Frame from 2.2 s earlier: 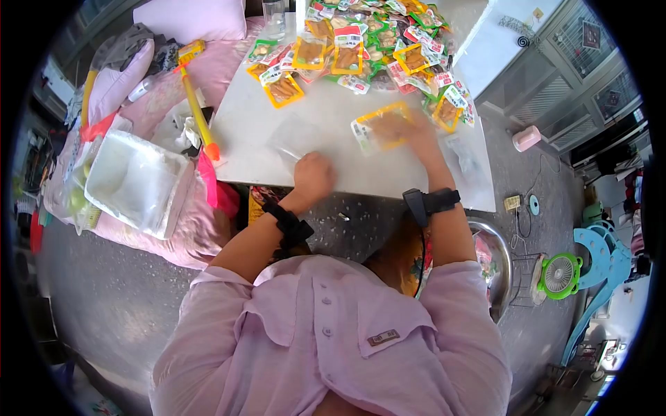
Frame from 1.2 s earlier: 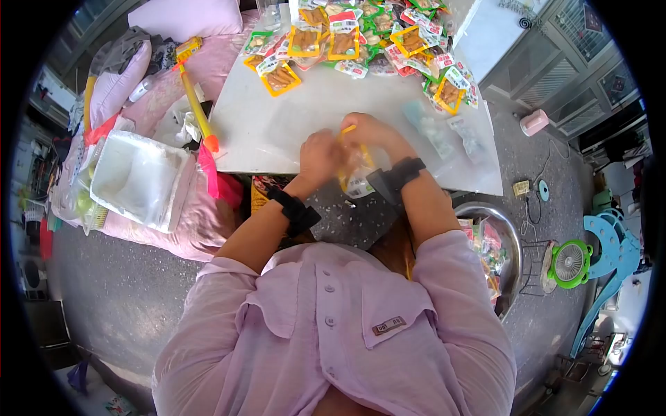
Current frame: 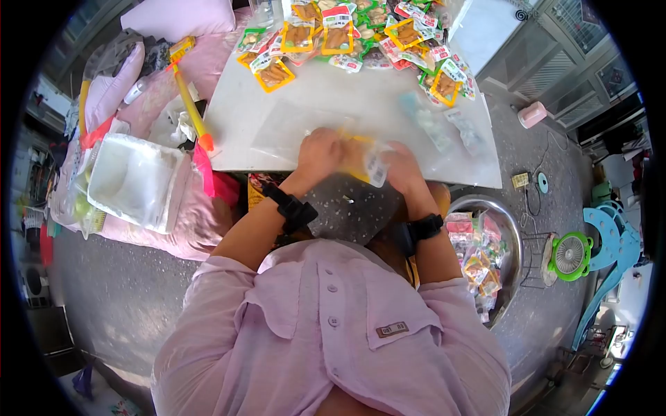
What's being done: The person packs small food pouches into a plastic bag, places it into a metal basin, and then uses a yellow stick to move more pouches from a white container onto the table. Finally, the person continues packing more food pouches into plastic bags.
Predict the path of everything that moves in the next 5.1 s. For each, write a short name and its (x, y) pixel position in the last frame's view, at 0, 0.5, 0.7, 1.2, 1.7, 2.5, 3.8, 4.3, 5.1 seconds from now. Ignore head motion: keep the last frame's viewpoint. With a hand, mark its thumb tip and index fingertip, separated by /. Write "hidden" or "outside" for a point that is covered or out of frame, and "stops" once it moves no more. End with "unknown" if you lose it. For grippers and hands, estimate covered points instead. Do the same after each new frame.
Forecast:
clear plastic bag: (298, 131) (303, 130) (305, 127) (306, 129) (306, 119) (307, 115) (317, 123) (315, 120) (308, 125)
yellow food pouch: (359, 157) (340, 143) (333, 140) (325, 134) (315, 117) (312, 115) (317, 119) (314, 116) (304, 125)
yellow food pouch: (447, 83) (447, 83) (447, 83) (447, 83) (447, 83) (444, 82) (366, 139) (352, 137) (315, 119)
right hand: (380, 154)/(376, 145) (370, 141)/(368, 135) (362, 139)/(361, 133) (358, 152)/(357, 151) (357, 134)/(355, 128) (442, 85)/(456, 88) (356, 151)/(359, 145) (366, 151)/(363, 146) (337, 144)/(330, 138)

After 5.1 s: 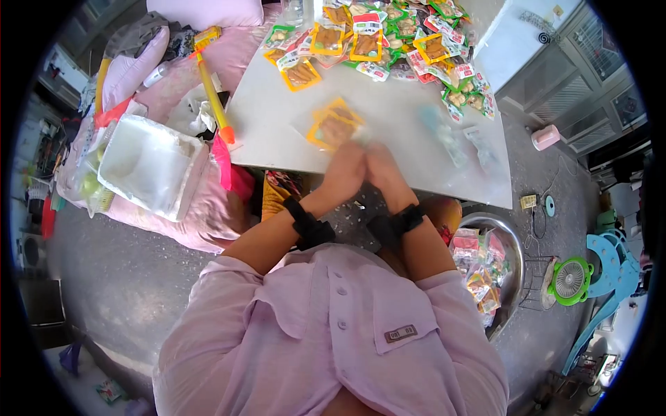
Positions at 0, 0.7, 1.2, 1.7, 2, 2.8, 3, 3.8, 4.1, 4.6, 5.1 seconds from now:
yellow food pouch: (298, 72) (299, 68) (296, 74) (297, 89) (348, 116) (410, 168) (407, 176) (390, 174) (386, 164) (359, 148) (354, 130)
left hand: (363, 161)/(363, 158) (312, 87)/(306, 73) (305, 92)/(303, 80) (274, 95)/(278, 87) (327, 130)/(336, 113) (365, 165)/(365, 151) (358, 160)/(357, 155) (358, 152)/(355, 152) (362, 159)/(361, 155) (365, 163)/(364, 160) (362, 166)/(362, 162)
right hand: (361, 151)/(353, 144) (387, 150)/(391, 142) (387, 151)/(391, 143) (392, 150)/(396, 142) (370, 161)/(370, 158) (428, 182)/(426, 177) (427, 187)/(422, 181) (412, 177)/(407, 175) (406, 163)/(403, 161) (381, 162)/(378, 161) (374, 163)/(373, 162)

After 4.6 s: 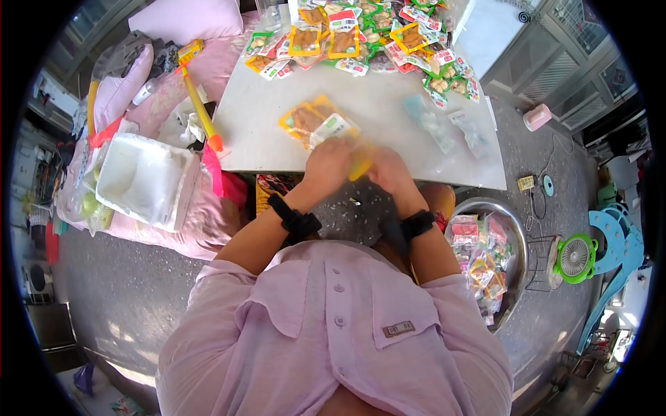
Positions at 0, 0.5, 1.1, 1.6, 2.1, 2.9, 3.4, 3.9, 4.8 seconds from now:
clear plastic bag: (318, 127) (320, 127) (320, 127) (322, 125) (338, 162) (493, 234) (469, 299) (456, 301) hidden
yellow food pouch: (301, 125) (299, 127) (298, 130) (299, 128) (305, 170) (484, 237) hidden hidden hidden
yellow food pouch: (342, 142) (334, 126) (326, 120) (329, 121) (358, 171) (491, 241) hidden hidden hidden
left hand: (348, 156)/(347, 154) (346, 160)/(345, 156) (347, 164)/(351, 150) (327, 170)/(332, 159) (318, 132)/(327, 129) (318, 217)/(319, 216) (320, 227)/(321, 225) (323, 227)/(322, 226) (170, 183)/(161, 176)
right hand: (365, 154)/(363, 154) (358, 156)/(357, 155) (352, 153)/(351, 149) (374, 146)/(371, 138) (394, 152)/(394, 147) (506, 243)/(505, 244) (478, 305)/(478, 308) (456, 315)/(456, 315) (430, 179)/(429, 176)

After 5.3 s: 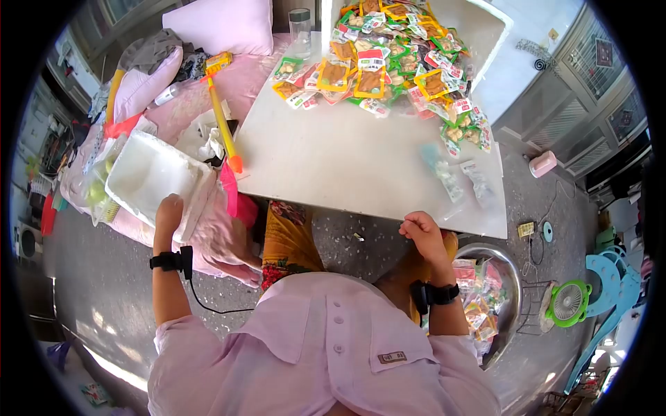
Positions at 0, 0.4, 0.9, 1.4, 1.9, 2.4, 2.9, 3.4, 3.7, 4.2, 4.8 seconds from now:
clear plastic bag: hidden hidden (295, 177) (321, 187) (320, 162) (314, 156) (308, 153) (307, 155) (314, 162) (320, 171) (323, 173)
green food pouch: (454, 133) (454, 133) (454, 133) (454, 133) (454, 133) (454, 133) (455, 128) (422, 154) (389, 183) (384, 177) (354, 176)
left hand: (179, 199)/(177, 201) (179, 190)/(178, 194) (323, 185)/(317, 189) (346, 185)/(339, 189) (333, 177)/(333, 172) (337, 178)/(337, 176) (337, 179)/(335, 178) (342, 178)/(339, 175) (352, 180)/(348, 175) (359, 183)/(361, 175) (355, 189)/(359, 181)
right hand: (407, 222)/(405, 220) (390, 228)/(388, 225) (361, 202)/(357, 199) (346, 195)/(344, 194) (359, 179)/(356, 179) (429, 143)/(435, 138) (446, 140)/(450, 139) (446, 152)/(442, 149) (410, 174)/(406, 170) (395, 180)/(396, 174) (372, 181)/(371, 182)

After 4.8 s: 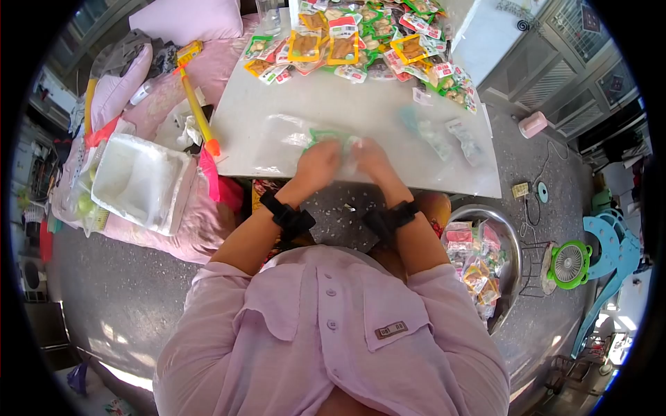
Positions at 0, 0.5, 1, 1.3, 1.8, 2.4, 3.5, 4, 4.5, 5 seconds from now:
clear plastic bag: (300, 144) (298, 141) (297, 137) (297, 132) (292, 129) (290, 129) (293, 138) (295, 136) (298, 143) (296, 143)
green food pouch: (333, 144) (321, 140) (311, 137) (310, 128) (301, 121) (296, 117) (303, 131) stops
green food pouch: hidden hidden hidden hidden hidden hidden (360, 158) (345, 153) (306, 151) (294, 153)
left hand: (335, 156)/(338, 148) (334, 159)/(337, 152) (332, 158)/(338, 140) (334, 152)/(336, 143) (323, 158)/(323, 154) (322, 158)/(323, 153) (325, 154)/(325, 151) (334, 156)/(331, 154) (335, 166)/(333, 162) (333, 165)/(334, 161)
right hand: (354, 147)/(353, 149) (345, 145)/(348, 150) (335, 142)/(339, 147) (333, 141)/(330, 138) (366, 95)/(367, 93) (360, 75)/(364, 74) (381, 156)/(380, 151) (362, 146)/(360, 141) (345, 151)/(343, 157) (337, 150)/(334, 155)

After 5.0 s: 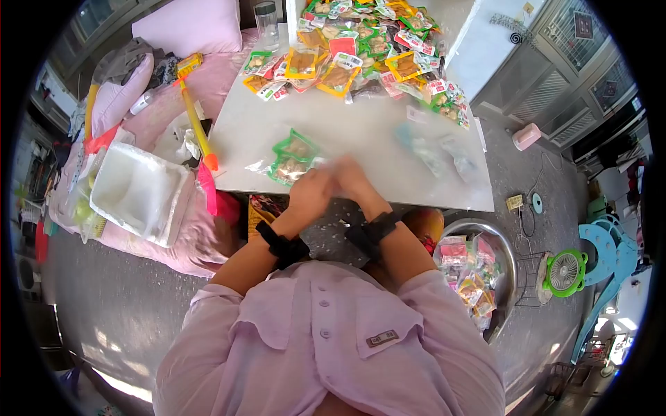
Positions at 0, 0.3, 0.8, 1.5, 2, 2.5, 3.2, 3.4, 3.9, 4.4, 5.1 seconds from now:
green food pouch: (290, 170) (285, 168) (285, 166) (286, 163) (286, 163) (282, 167) (277, 170) (277, 172) (278, 168) (275, 168) (273, 170)
green food pouch: (445, 104) (445, 104) (445, 104) (444, 102) (447, 108) (470, 113) (342, 193) (332, 198) (328, 191) (323, 192) (307, 173)
left hand: (328, 182)/(329, 178) (323, 182)/(324, 174) (325, 183)/(326, 174) (326, 181)/(327, 171) (325, 183)/(326, 172) (323, 185)/(325, 175) (310, 176)/(310, 176) (313, 178)/(313, 175) (317, 186)/(319, 178) stops
right hand: (332, 167)/(329, 172) (364, 153)/(363, 153) (440, 118)/(441, 116) (462, 104)/(467, 105) (465, 119)/(468, 121) (482, 118)/(481, 115) (358, 171)/(351, 171) (342, 173)/(337, 177) (335, 174)/(338, 171) (338, 194)/(338, 194) (335, 174)/(333, 171)

